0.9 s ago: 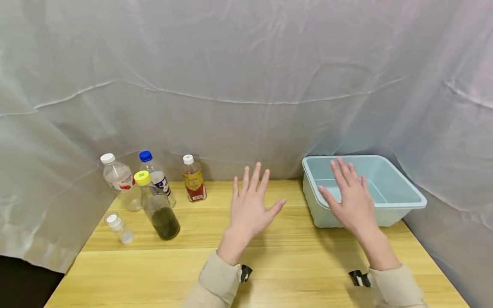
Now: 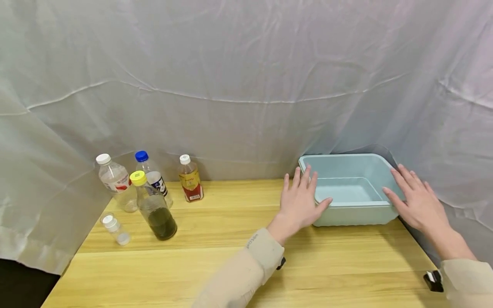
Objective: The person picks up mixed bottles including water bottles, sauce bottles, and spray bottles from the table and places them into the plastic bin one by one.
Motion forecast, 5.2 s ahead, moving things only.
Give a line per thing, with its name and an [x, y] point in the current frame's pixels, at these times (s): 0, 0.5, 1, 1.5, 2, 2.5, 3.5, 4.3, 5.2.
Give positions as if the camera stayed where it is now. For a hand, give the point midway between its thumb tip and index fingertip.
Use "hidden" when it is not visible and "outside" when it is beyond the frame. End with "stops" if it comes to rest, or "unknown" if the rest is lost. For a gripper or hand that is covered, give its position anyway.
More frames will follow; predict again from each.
light blue plastic bin: [355, 189] [355, 189] [355, 189] [352, 191] [339, 193] [323, 195] [279, 199] [260, 202] [258, 201]
right hand: [390, 180] [400, 184] [401, 186] [398, 187] [389, 190] [372, 192] [323, 197] [307, 201] [305, 198]

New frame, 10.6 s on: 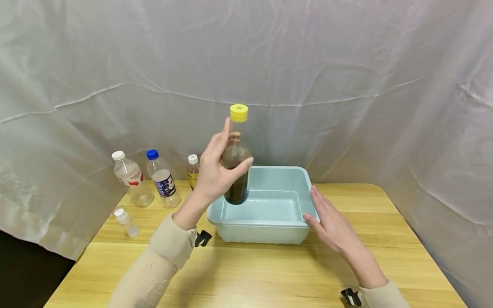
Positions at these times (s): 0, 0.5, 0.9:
dark sauce bottle with yellow cap: [237, 160] [262, 150] [273, 149]
left hand: [241, 140] [269, 133] [283, 134]

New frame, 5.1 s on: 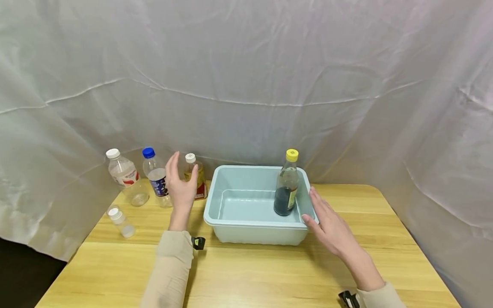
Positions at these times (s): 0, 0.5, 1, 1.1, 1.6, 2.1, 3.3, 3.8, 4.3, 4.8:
bottle with gold and red label: [195, 178] [195, 178] [195, 176] [195, 176] [196, 176] [195, 171] [190, 158] [197, 154] [228, 161] [254, 174]
left hand: [189, 159] [191, 168] [194, 169] [194, 169] [195, 169] [194, 164] [188, 150] [192, 150] [225, 155] [253, 167]

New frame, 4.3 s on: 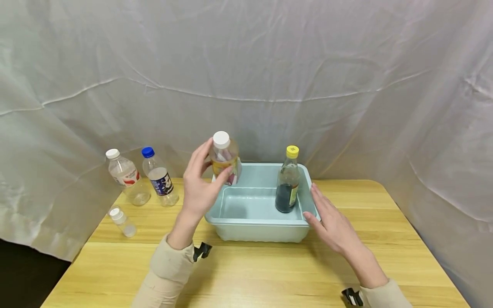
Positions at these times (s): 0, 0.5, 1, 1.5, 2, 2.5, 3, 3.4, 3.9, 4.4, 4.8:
bottle with gold and red label: [225, 160] [252, 172] [261, 179] [261, 181] [263, 185] [263, 189] stops
left hand: [223, 154] [252, 165] [261, 172] [259, 172] [262, 174] [263, 179] [263, 180] [262, 180] [248, 161] [217, 162] [172, 169]

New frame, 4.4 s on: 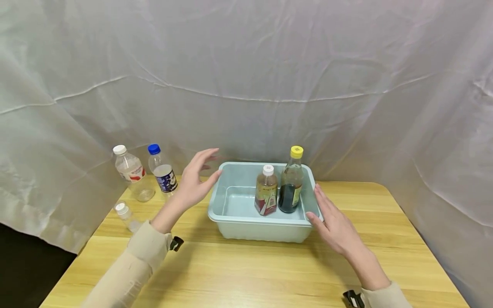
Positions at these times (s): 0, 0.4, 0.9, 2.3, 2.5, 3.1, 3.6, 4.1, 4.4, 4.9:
small clear bottle with white cap: [128, 218] [128, 218] [128, 218] [128, 217] [128, 217] [132, 212] [144, 201] [165, 192] [179, 187] [202, 177]
left hand: [221, 160] [178, 166] [122, 180] [124, 208] [124, 208] [126, 202] [140, 192] [161, 182] [176, 177] [201, 167]

